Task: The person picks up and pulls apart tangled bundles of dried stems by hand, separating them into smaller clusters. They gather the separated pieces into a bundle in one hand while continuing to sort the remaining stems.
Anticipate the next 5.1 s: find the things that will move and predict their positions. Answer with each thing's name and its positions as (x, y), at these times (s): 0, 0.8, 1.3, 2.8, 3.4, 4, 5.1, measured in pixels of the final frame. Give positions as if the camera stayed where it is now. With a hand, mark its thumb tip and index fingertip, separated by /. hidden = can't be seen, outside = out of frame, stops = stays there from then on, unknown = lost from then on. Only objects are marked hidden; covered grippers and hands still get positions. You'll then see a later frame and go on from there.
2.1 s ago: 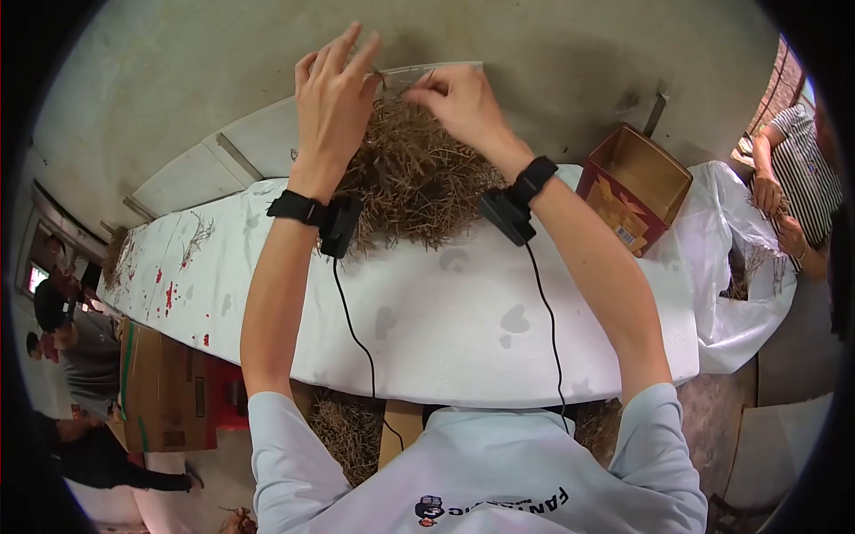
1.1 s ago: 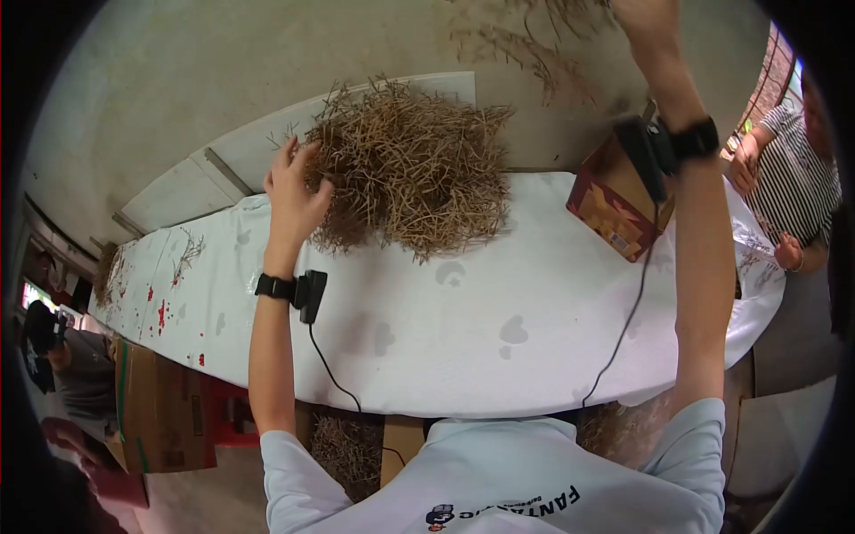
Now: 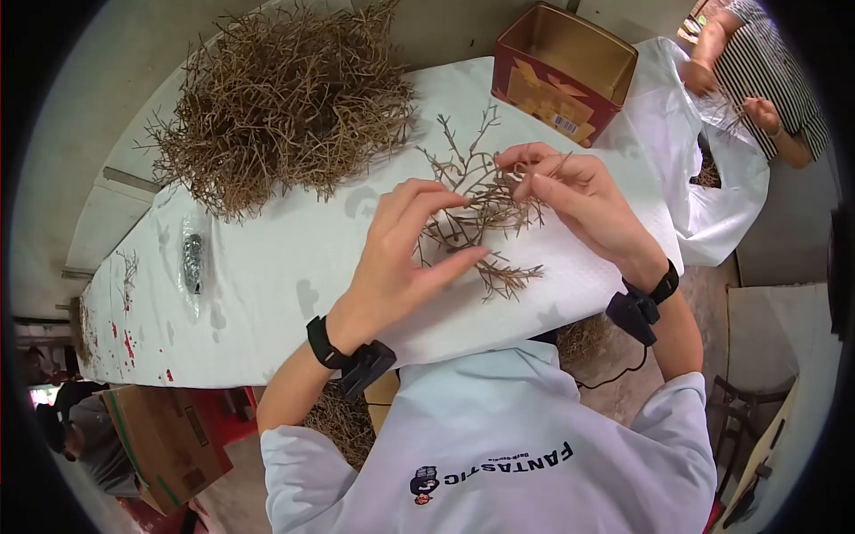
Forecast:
branching cluster of dried stems: (489, 207) (496, 211) (502, 214) (498, 212) (510, 208) (521, 217) (541, 196)
compact bundle of dried stem pieces: hidden hidden (443, 201) (366, 202) (431, 212) (430, 211) (293, 130)
left hand: (472, 239)/(461, 200) (389, 205)/(377, 194) (439, 211)/(436, 194) (373, 192)/(380, 194) (475, 244)/(430, 228) (465, 241)/(426, 223) (316, 113)/(312, 116)
right hand: (540, 180)/(521, 187) (544, 179)/(557, 158) (600, 154)/(613, 131) (500, 193)/(504, 196) (495, 196)/(487, 187) (511, 234)/(506, 234) (544, 154)/(539, 176)

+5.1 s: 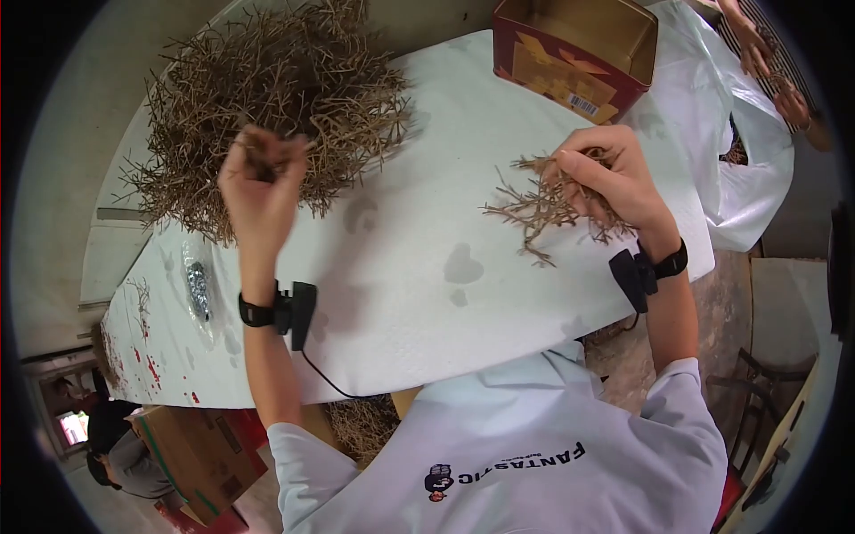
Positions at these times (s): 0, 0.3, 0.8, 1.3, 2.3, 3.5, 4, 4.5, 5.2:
branching cluster of dried stems: (561, 200) (528, 201) (497, 202) (499, 195) (546, 185) (496, 194) (536, 196) (540, 192) (573, 199)
compact bundle of dried stem pieces: (263, 158) (383, 167) (393, 199) (393, 190) (359, 178) (435, 173) (419, 176) (420, 183) (285, 144)
left hand: (287, 133)/(282, 138) (428, 181)/(399, 183) (467, 203)/(414, 199) (441, 192)/(425, 189) (403, 179)/(373, 190) (467, 189)/(443, 170) (440, 191)/(447, 183) (427, 203)/(446, 184) (286, 149)/(292, 132)
right hand: (563, 153)/(558, 179) (521, 127)/(505, 159) (473, 135)/(466, 153) (478, 151)/(478, 156) (543, 94)/(536, 118) (505, 124)/(474, 133) (477, 152)/(470, 134) (489, 147)/(479, 133) (549, 164)/(553, 183)

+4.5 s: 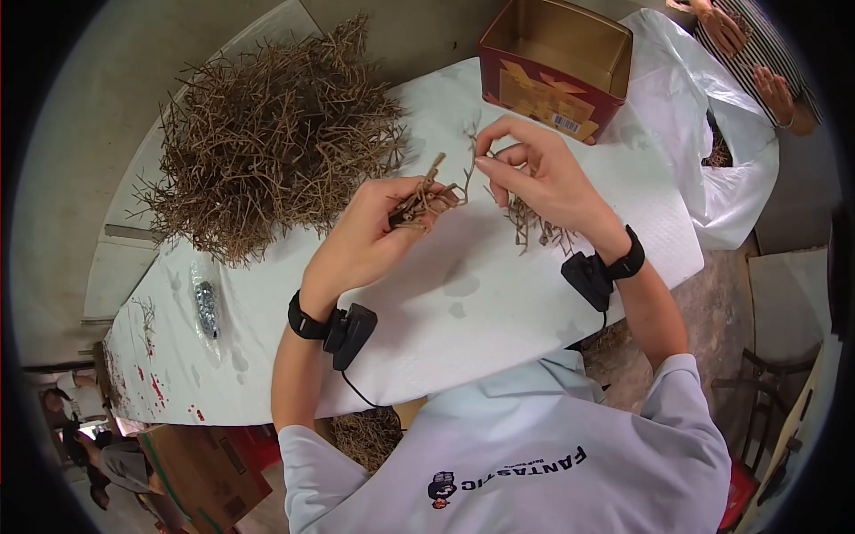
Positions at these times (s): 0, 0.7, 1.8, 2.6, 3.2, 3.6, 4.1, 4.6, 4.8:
branching cluster of dried stems: (528, 207) (557, 210) (527, 213) (513, 214) (506, 213) (509, 212) (526, 209) (522, 212) (526, 205)
compact bundle of dried stem pieces: (418, 203) (295, 169) (449, 235) (423, 191) (462, 229) (437, 215) (373, 157) (447, 193) (444, 196)
left hand: (426, 220)/(442, 203) (296, 173)/(301, 157) (494, 240)/(457, 232) (478, 202)/(440, 210) (460, 220)/(455, 206) (420, 206)/(427, 189) (423, 165)/(392, 132) (486, 207)/(472, 193) (459, 204)/(457, 193)
right hand: (478, 168)/(470, 155) (534, 180)/(539, 197) (565, 122)/(538, 145) (567, 143)/(525, 157) (492, 212)/(495, 185) (504, 206)/(522, 185) (501, 233)/(527, 180) (505, 210)/(520, 171) (502, 195)/(525, 176)

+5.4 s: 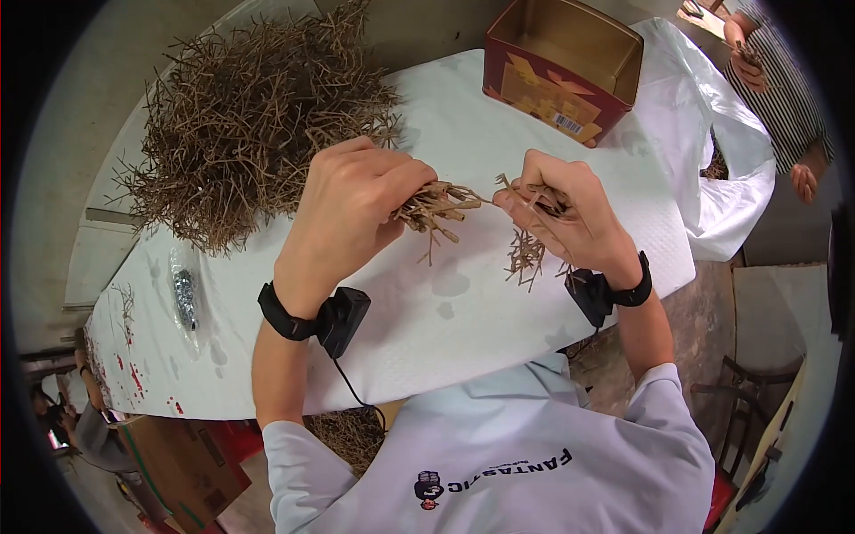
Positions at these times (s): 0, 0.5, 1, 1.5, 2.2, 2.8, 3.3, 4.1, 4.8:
branching cluster of dried stems: (537, 220) (617, 200) (550, 190) (497, 180) (496, 190) (504, 214) (524, 206) (501, 177) (500, 174)
compact bundle of dried stem pieces: (427, 206) (288, 190) (365, 174) (368, 156) (412, 180) (414, 205) (410, 220) (376, 170) (437, 194)
left hand: (413, 202)/(423, 183) (304, 227)/(321, 207) (411, 195)/(403, 186) (421, 152)/(415, 155) (464, 208)/(430, 195) (426, 229)/(417, 223) (409, 233)/(411, 230) (427, 195)/(410, 162) (480, 229)/(461, 208)
right hand: (499, 200)/(540, 202) (601, 155)/(627, 168) (549, 151)/(564, 133) (497, 175)/(519, 143) (473, 198)/(499, 174) (478, 211)/(508, 194) (504, 214)/(529, 195) (506, 179)/(536, 157) (497, 173)/(516, 169)

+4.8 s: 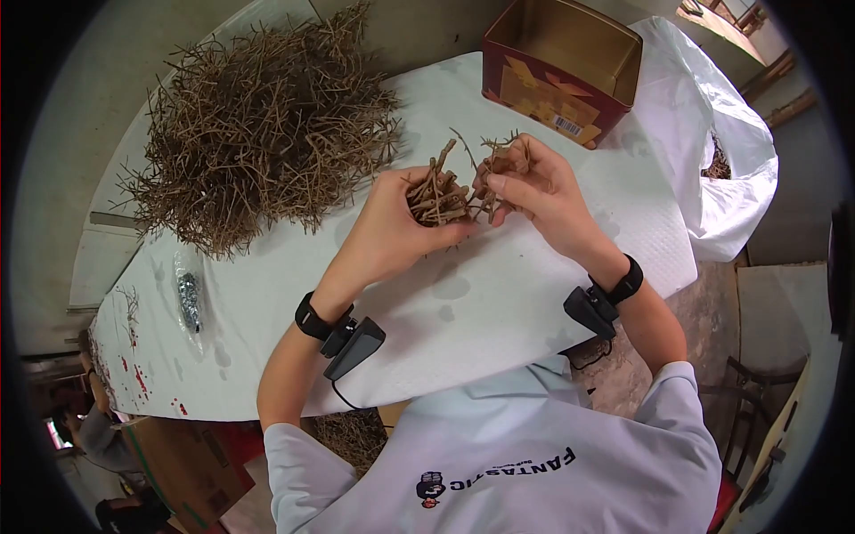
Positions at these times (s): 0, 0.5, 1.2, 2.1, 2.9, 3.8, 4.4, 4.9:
branching cluster of dried stems: (498, 178) (508, 192) (527, 170) (531, 189) (516, 241) (548, 221) (569, 199) (543, 237)
compact bundle of dried stem pieces: (436, 199) (422, 203) (413, 192) (401, 208) (437, 245) (426, 223) (345, 167) (398, 196)
left hand: (479, 233)/(459, 212) (455, 230)/(448, 218) (453, 212)/(440, 202) (431, 247)/(428, 224) (459, 283)/(458, 247) (453, 229)/(457, 217) (385, 167)/(372, 160) (438, 203)/(423, 199)
right hand: (494, 177)/(514, 173) (520, 161)/(535, 161) (537, 169)/(522, 137) (554, 190)/(515, 175) (490, 246)/(488, 235) (518, 214)/(529, 217) (570, 175)/(551, 192) (530, 226)/(539, 146)

